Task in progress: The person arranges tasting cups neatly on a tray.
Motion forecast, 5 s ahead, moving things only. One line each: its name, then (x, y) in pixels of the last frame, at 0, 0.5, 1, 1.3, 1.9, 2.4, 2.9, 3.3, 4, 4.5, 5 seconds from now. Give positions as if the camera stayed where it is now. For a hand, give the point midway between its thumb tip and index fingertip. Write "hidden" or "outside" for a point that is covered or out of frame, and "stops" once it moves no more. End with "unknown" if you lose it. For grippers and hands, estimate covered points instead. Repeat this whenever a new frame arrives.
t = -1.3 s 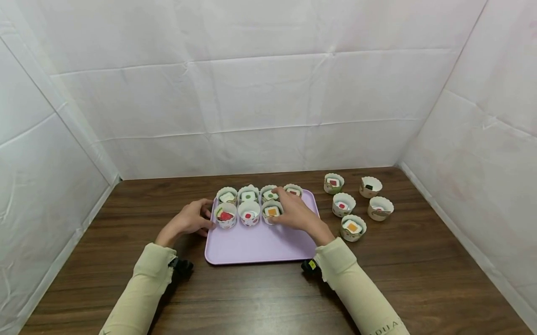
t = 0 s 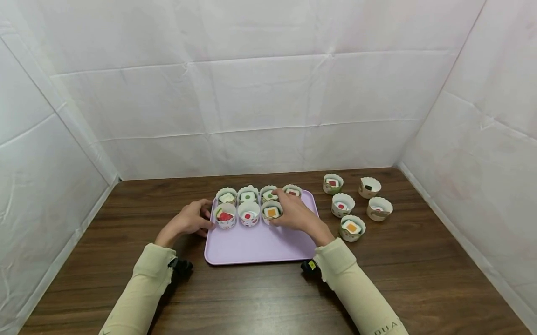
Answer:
right hand: (273, 205) (275, 205) (281, 202) (291, 201) (328, 212) (348, 216) (346, 225) (345, 228) (347, 225) (346, 224) (344, 217)

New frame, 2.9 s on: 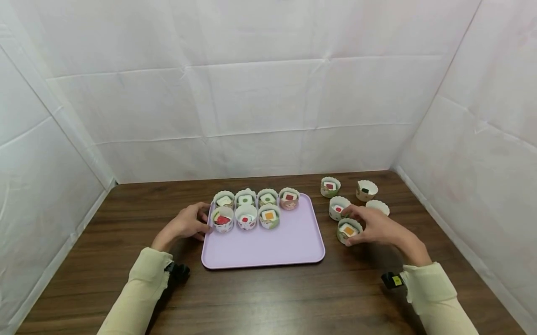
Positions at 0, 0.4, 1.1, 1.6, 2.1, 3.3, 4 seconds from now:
paper cup with orange-topped sushi: (349, 232) (349, 232) (349, 233) (348, 230) (347, 223) (335, 213) (321, 208)
right hand: (343, 227) (342, 230) (344, 228) (343, 227) (341, 220) (331, 210) (318, 204)

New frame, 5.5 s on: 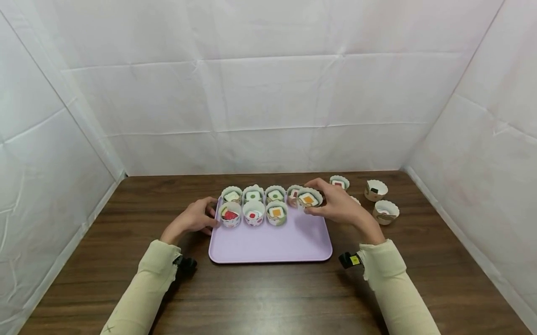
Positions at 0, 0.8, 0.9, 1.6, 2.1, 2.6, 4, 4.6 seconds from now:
paper cup with orange-topped sushi: (310, 201) (304, 200) (304, 201) (302, 204) (301, 207) (301, 209) stops
right hand: (307, 197) (302, 198) (302, 198) (299, 202) (299, 205) stops

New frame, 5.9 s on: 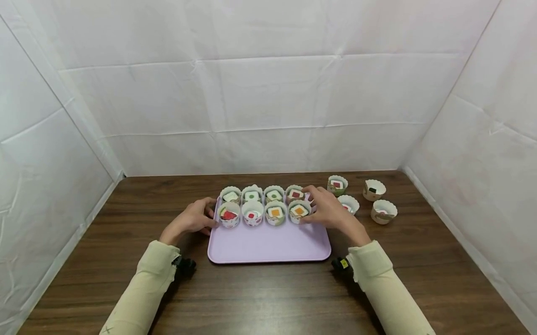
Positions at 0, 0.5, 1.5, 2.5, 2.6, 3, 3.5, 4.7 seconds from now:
right hand: (302, 204) (309, 199) (355, 195) (375, 200) (375, 201) (375, 204) stops

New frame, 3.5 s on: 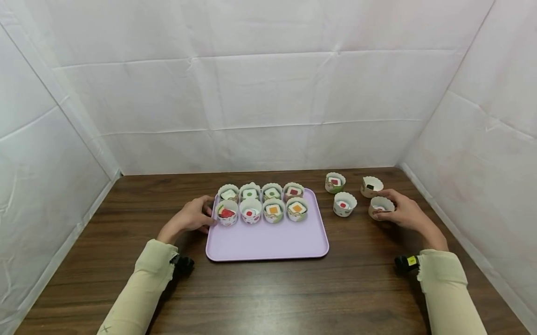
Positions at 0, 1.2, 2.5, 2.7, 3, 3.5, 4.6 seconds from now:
paper cup with red-dot sushi: (381, 208) (380, 208) (380, 200) (377, 200) (371, 200) (366, 200) (333, 205)
right hand: (373, 202) (374, 203) (373, 196) (369, 195) (364, 196) (358, 197) (327, 201)

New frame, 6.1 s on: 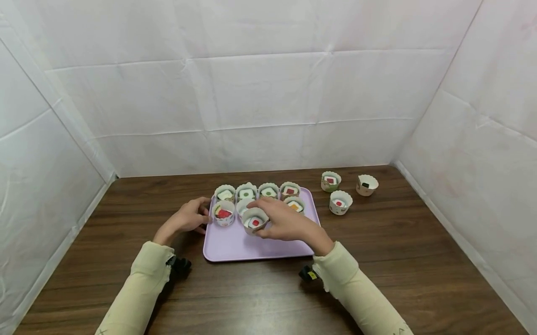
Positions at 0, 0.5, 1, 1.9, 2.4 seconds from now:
paper cup with red-dot sushi: (254, 221) (227, 228) (223, 231) stops
right hand: (255, 219) (229, 226) (226, 227) (225, 228) (235, 225)

